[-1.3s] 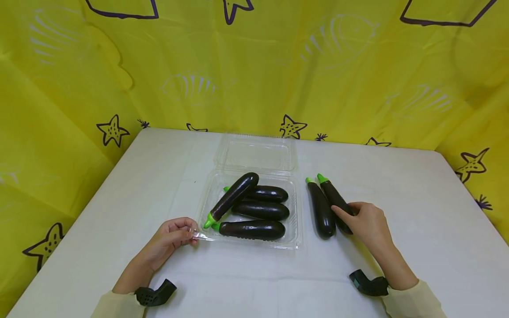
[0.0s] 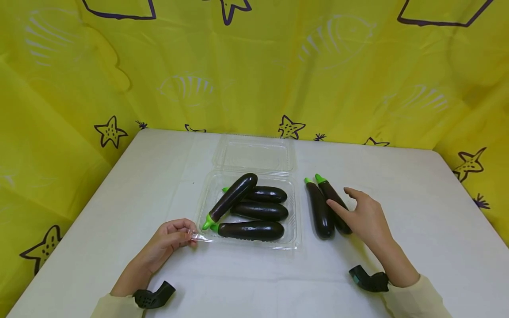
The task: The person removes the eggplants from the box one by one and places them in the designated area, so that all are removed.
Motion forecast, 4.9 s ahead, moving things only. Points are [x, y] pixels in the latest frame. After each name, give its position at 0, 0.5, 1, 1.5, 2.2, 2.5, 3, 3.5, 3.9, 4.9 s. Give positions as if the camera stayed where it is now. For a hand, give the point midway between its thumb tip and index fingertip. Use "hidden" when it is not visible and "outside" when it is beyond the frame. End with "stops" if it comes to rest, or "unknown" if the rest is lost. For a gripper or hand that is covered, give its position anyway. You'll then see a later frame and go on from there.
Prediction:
dark purple eggplant with green stem: [231, 198] [231, 198] [231, 198] [231, 198] [231, 198] [231, 198] [231, 198] [230, 199] [229, 199] [249, 176]
right hand: [341, 196] [321, 192] [298, 191] [278, 194] [262, 185] [252, 186] [241, 192] [236, 197] [236, 201] [259, 180]

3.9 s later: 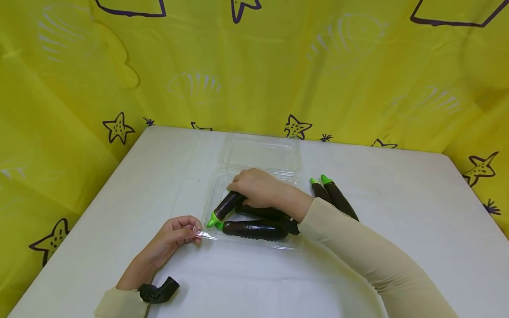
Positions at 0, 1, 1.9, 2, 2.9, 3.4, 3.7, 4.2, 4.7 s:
dark purple eggplant with green stem: [235, 198] [255, 175] [279, 167] [283, 167] [303, 166] [312, 172] [320, 173] [338, 180] [357, 188]
right hand: [242, 199] [265, 179] [290, 174] [293, 174] [313, 173] [322, 178] [327, 182] [342, 184] [359, 191]

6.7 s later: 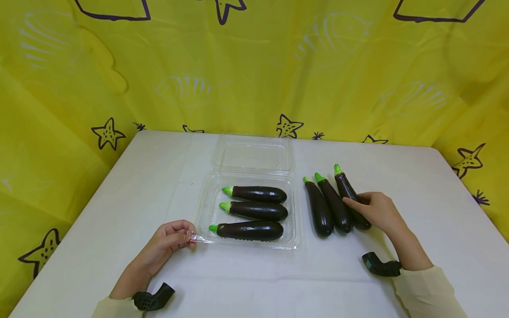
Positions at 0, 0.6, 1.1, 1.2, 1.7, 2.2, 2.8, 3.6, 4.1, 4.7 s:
right hand: [353, 201] [354, 202] [357, 201] [357, 201] [356, 199] [357, 198] [359, 198] [345, 187] [306, 198] [279, 217]

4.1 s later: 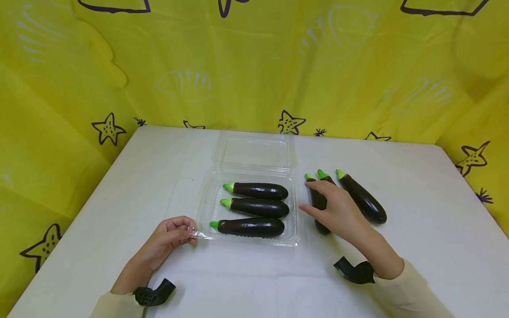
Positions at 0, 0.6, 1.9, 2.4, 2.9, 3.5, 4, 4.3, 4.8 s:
dark purple eggplant with green stem: [249, 227] [249, 227] [248, 228] [247, 226] [254, 208] [269, 194] [295, 183] [319, 172] [348, 170]
right hand: [308, 196] [280, 214] [264, 230] [263, 230] [271, 215] [287, 202] [313, 191] [336, 182] [366, 180]

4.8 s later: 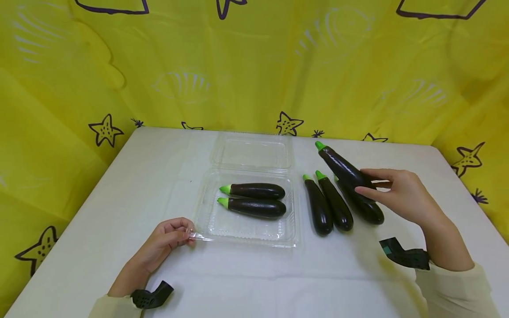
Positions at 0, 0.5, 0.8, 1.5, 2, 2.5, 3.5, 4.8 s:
dark purple eggplant with green stem: [346, 170] [369, 178] [373, 182] [371, 190] [368, 190] [364, 192] stops
right hand: [363, 181] [385, 184] [387, 187] [384, 194] [381, 195] [375, 197] [378, 196] [362, 185]

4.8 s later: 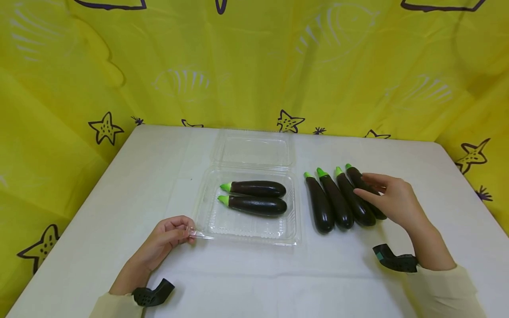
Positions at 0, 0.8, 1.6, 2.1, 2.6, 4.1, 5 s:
dark purple eggplant with green stem: [254, 204] [254, 204] [254, 204] [253, 205] [253, 205] [258, 195] [316, 172]
right hand: [364, 183] [317, 193] [281, 207] [272, 208] [270, 208] [279, 202] [338, 185]

